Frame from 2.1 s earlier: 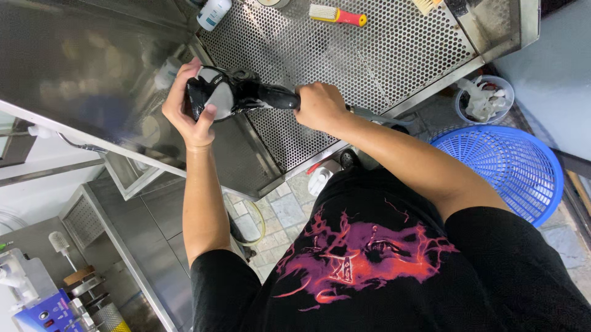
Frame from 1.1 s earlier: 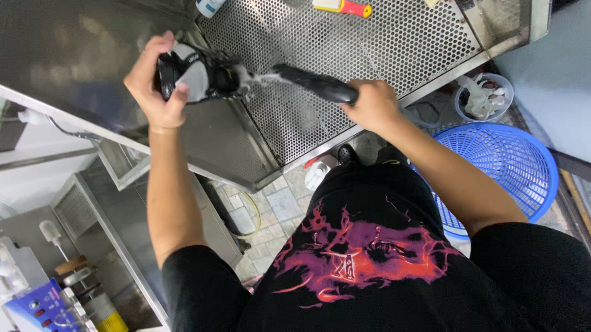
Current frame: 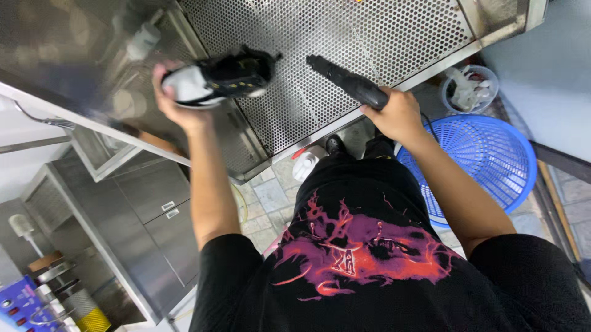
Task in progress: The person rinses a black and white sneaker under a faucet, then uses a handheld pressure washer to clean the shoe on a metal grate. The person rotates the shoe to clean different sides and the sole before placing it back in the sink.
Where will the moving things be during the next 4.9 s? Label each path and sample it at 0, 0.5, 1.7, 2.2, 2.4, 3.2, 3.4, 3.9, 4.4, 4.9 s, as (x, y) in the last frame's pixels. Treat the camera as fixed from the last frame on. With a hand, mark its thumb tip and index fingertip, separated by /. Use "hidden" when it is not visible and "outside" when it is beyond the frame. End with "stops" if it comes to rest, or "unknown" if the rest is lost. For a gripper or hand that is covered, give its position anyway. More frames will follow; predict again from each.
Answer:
black and white sneaker: (220, 79) (279, 90) (271, 88) (266, 90) (270, 89) (275, 91) (277, 89) (284, 84) (289, 80) (288, 80)
black pressure washer gun with yellow trigger: (360, 89) (369, 100) (304, 91) (311, 85) (311, 82) (302, 81) (298, 85) (295, 84) (299, 75) (298, 74)
left hand: (165, 88)/(160, 63) (246, 110)/(233, 100) (254, 91)/(255, 93) (271, 102)/(251, 89) (279, 110)/(249, 81) (283, 110)/(260, 86) (288, 108)/(259, 90) (300, 92)/(272, 66) (303, 91)/(288, 80) (302, 89)/(288, 80)
right hand: (361, 109)/(372, 101) (371, 120)/(379, 109) (313, 100)/(321, 93) (317, 96)/(323, 86) (320, 96)/(325, 86) (312, 97)/(317, 93) (308, 98)/(314, 90) (314, 100)/(315, 90) (315, 91)/(316, 74) (314, 86)/(316, 73)

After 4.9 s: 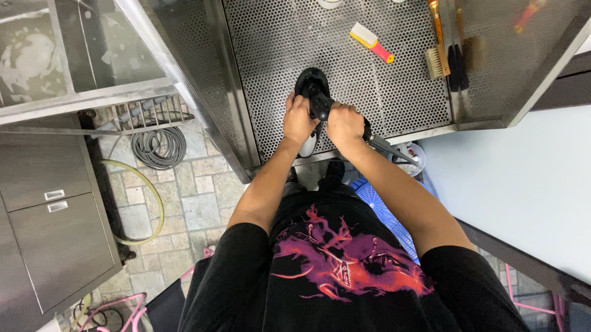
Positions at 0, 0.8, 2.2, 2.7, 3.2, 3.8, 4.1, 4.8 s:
black and white sneaker: (309, 107) (306, 105) hidden (317, 7) outside (357, 43) (327, 69) (39, 203)
black pressure washer gun with yellow trigger: (323, 106) (376, 118) (387, 74) (399, 23) (394, 10) stops
left hand: (318, 119)/(309, 107) (315, 146)/(283, 119) unknown
right hand: (333, 121)/(339, 111) (382, 136)/(393, 134) (395, 91)/(409, 83) (413, 11)/(416, 15) (398, 70)/(418, 52) (366, 115)/(361, 112) (357, 120)/(353, 118) (109, 205)/(87, 157)

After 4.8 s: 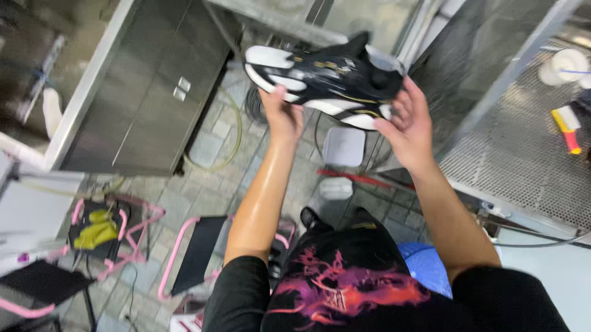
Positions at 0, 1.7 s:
left hand: (280, 86)/(269, 64) (210, 89)/(214, 90)
right hand: (378, 122)/(410, 75) outside

